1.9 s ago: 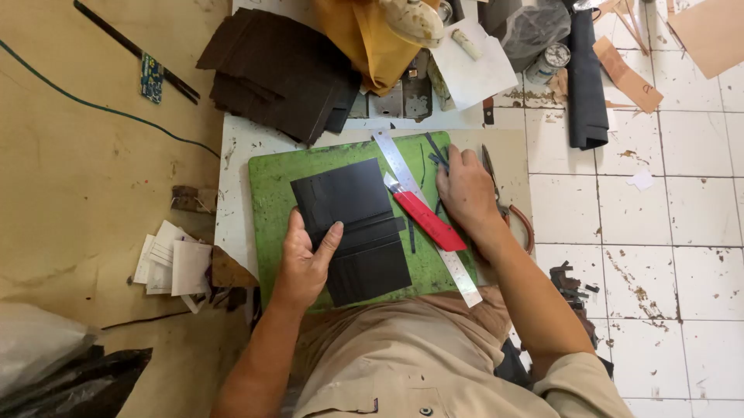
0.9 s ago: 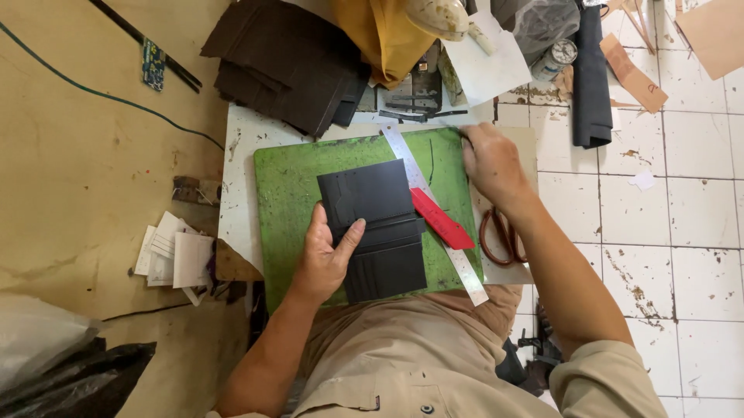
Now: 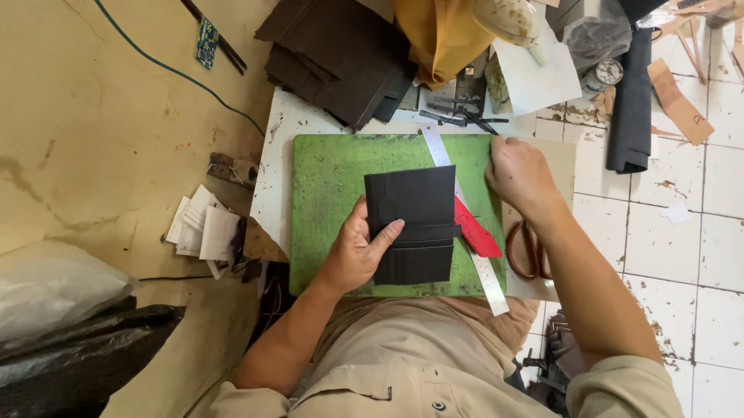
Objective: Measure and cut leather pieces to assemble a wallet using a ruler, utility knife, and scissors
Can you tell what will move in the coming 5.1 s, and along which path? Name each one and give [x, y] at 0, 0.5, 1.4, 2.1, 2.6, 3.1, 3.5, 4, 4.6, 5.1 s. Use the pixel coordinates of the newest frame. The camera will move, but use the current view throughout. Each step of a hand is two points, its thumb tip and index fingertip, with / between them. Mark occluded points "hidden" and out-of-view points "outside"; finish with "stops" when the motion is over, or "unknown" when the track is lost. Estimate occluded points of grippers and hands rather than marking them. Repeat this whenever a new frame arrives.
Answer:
black leather wallet panel: [412, 225] [418, 220] [410, 203] [413, 216] [412, 217] [410, 216] [405, 213] stops
scissors with red-brown handles: [527, 226] [527, 226] [535, 226] [503, 250] [498, 247] [501, 245] [509, 247] stops
left hand: [404, 224]/[402, 194] [392, 211]/[406, 195] [429, 231]/[422, 205] [433, 252]/[422, 216] [432, 254]/[421, 217] [430, 256]/[420, 222] [423, 258]/[415, 225] stops
right hand: [493, 164]/[503, 152] [442, 188]/[439, 178] [531, 252]/[545, 221] [496, 264]/[490, 212] [490, 268]/[492, 216] [488, 270]/[493, 218] [506, 277]/[492, 210] [502, 277]/[492, 211] [506, 283]/[478, 227] [509, 280]/[488, 211]

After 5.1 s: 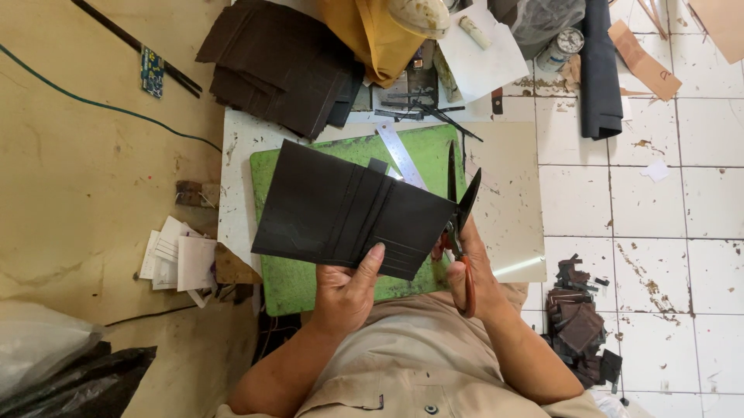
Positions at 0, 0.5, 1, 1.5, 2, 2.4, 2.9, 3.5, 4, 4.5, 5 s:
black leather wallet panel: [353, 211] [351, 211] [340, 203] [335, 198] [350, 198] [385, 261] [388, 265] [387, 266] [383, 268] [374, 270] [372, 269]
scissors with red-brown handles: [457, 232] [455, 232] [458, 231] [459, 236] [473, 203] [453, 222] [452, 230] [453, 231] [456, 231] [459, 235] [470, 230]
left hand: [378, 257]/[371, 227] [379, 255]/[374, 224] [365, 251]/[372, 250] [354, 251]/[355, 224] [359, 240]/[364, 215] [377, 251]/[378, 215] [374, 255]/[379, 220] [373, 256]/[378, 225] [372, 258]/[377, 224] [364, 259]/[374, 221] [364, 262]/[372, 230]
right hand: [459, 267]/[437, 198] [454, 267]/[426, 224] [452, 272]/[433, 240] [459, 279]/[440, 245] [435, 230]/[444, 205] [460, 251]/[435, 201] [455, 263]/[443, 194] [454, 267]/[438, 196] [454, 270]/[431, 235] [456, 278]/[442, 252] [470, 270]/[447, 242]

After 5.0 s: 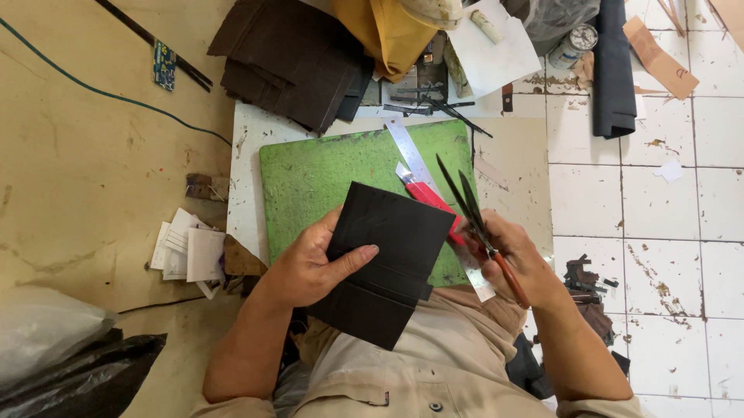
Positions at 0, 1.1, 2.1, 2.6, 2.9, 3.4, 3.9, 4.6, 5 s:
black leather wallet panel: [384, 264] [487, 223] hidden hidden hidden hidden hidden hidden hidden
brown leather wallet panel: hidden hidden hidden [282, 62] [301, 67] [277, 68] [351, 231] stops
scissors with red-brown handles: [480, 229] [493, 180] stops
steel ruler: [439, 209] [439, 209] [439, 209] [425, 201] [437, 206] [431, 236] [437, 206] [402, 222] [402, 220]
red utility knife: [437, 206] [437, 206] [437, 206] [424, 207] [467, 261] [496, 310] [484, 277] [425, 316] [428, 314]
black leather strip: hidden hidden [416, 220] [416, 220] [416, 220] [411, 199] [444, 162] stops
left hand: [375, 257]/[384, 225] [488, 226]/[484, 197] [398, 192]/[388, 204] [273, 33]/outside [293, 41]/[290, 11] [254, 52]/[239, 44] [355, 200]/[351, 194] [397, 225]/[385, 187] [397, 227]/[389, 190]
right hand: [482, 267]/[458, 239] [504, 243]/[518, 210] [471, 220]/[485, 198] [430, 226]/[452, 204] [461, 282]/[492, 271] [502, 319]/[492, 289] [467, 287]/[469, 273] [429, 329]/[432, 283] [431, 329]/[433, 283]

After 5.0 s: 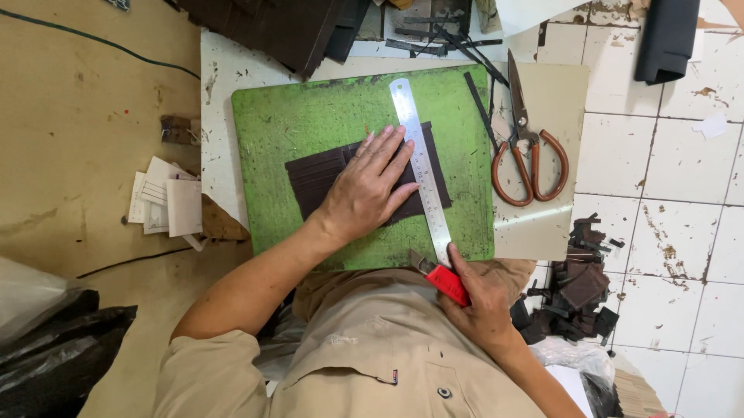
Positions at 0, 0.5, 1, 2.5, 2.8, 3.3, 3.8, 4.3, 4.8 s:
steel ruler: [423, 175] [422, 176] [422, 174] [420, 189] [419, 188] [422, 190] [420, 193] [422, 190] [426, 195]
red utility knife: [446, 283] [446, 281] [446, 280] [420, 153] [426, 191] [465, 208] [417, 156] [450, 240] [455, 270]
left hand: [418, 185]/[413, 142] [416, 184]/[412, 142] [419, 181]/[414, 141] [420, 203]/[409, 147] [421, 205]/[408, 149] [424, 203]/[407, 145] [420, 205]/[408, 149] [424, 202]/[407, 146] [429, 127]/[420, 131]
right hand: [443, 291]/[451, 248] [444, 292]/[452, 246] [445, 291]/[451, 247] [429, 195]/[434, 149] [436, 232]/[437, 185] [471, 251]/[480, 205] [427, 194]/[427, 147] [455, 279]/[457, 233] [431, 276]/[453, 245]

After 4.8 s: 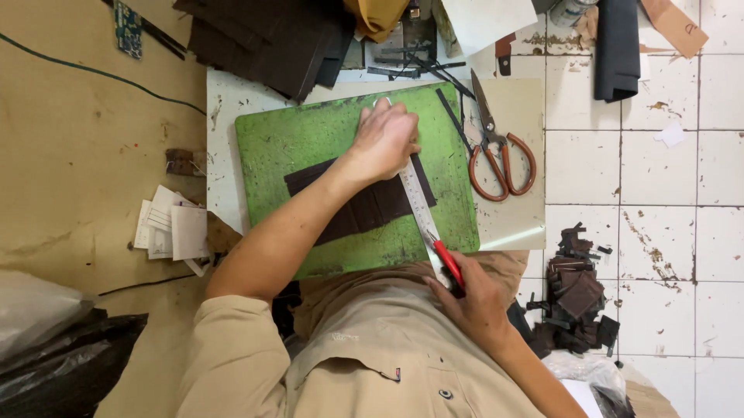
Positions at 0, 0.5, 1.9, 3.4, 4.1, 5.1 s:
brown leather wallet panel: [359, 200] [359, 200] [361, 171] [364, 170] [363, 170] [375, 162]
steel ruler: [417, 202] [432, 193] [450, 178] stops
red utility knife: [448, 261] [477, 269] [407, 226] [414, 217] [411, 218] [493, 191]
brown leather offcut strip: [423, 179] [433, 87] stops
left hand: [415, 142]/[407, 146] [403, 72]/[394, 49] [373, 144]/[343, 134] [374, 141]/[344, 133] [372, 141]/[342, 134] [375, 156]/[348, 147]
right hand: [429, 278]/[446, 245] [458, 275]/[472, 270] [418, 253]/[406, 215] [424, 247]/[412, 206] [427, 253]/[411, 211] [440, 205]/[470, 200]

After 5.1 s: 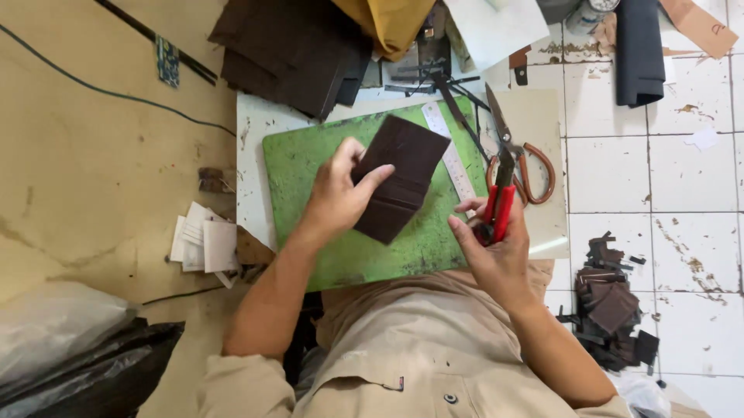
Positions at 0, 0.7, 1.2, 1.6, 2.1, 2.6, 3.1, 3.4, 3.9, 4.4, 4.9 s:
brown leather wallet panel: [393, 179] [404, 201] [394, 214] [390, 211] [399, 203] stops
steel ruler: [458, 176] [458, 176] [458, 176] [458, 176] [458, 176] [458, 176] [458, 176] [461, 203] [425, 205] stops
red utility knife: [500, 203] [502, 198] [492, 185] [467, 177] [444, 152] [433, 152] [520, 267] [493, 288] [452, 292] stops
left hand: [394, 172]/[370, 165] [397, 218]/[389, 200] [399, 246]/[404, 217] [391, 214]/[392, 200] [401, 200]/[396, 173] [423, 212]/[417, 178] [417, 210]/[415, 178] [419, 210]/[415, 175] [425, 217]/[403, 159] stops
right hand: [452, 216]/[479, 211] [451, 206]/[482, 201] [443, 215]/[471, 199] [428, 203]/[452, 188] [425, 186]/[435, 165] [427, 191]/[436, 170] [486, 279]/[516, 267] [480, 291]/[495, 260] [449, 294]/[453, 261] [450, 299]/[453, 261] [449, 300]/[453, 263]

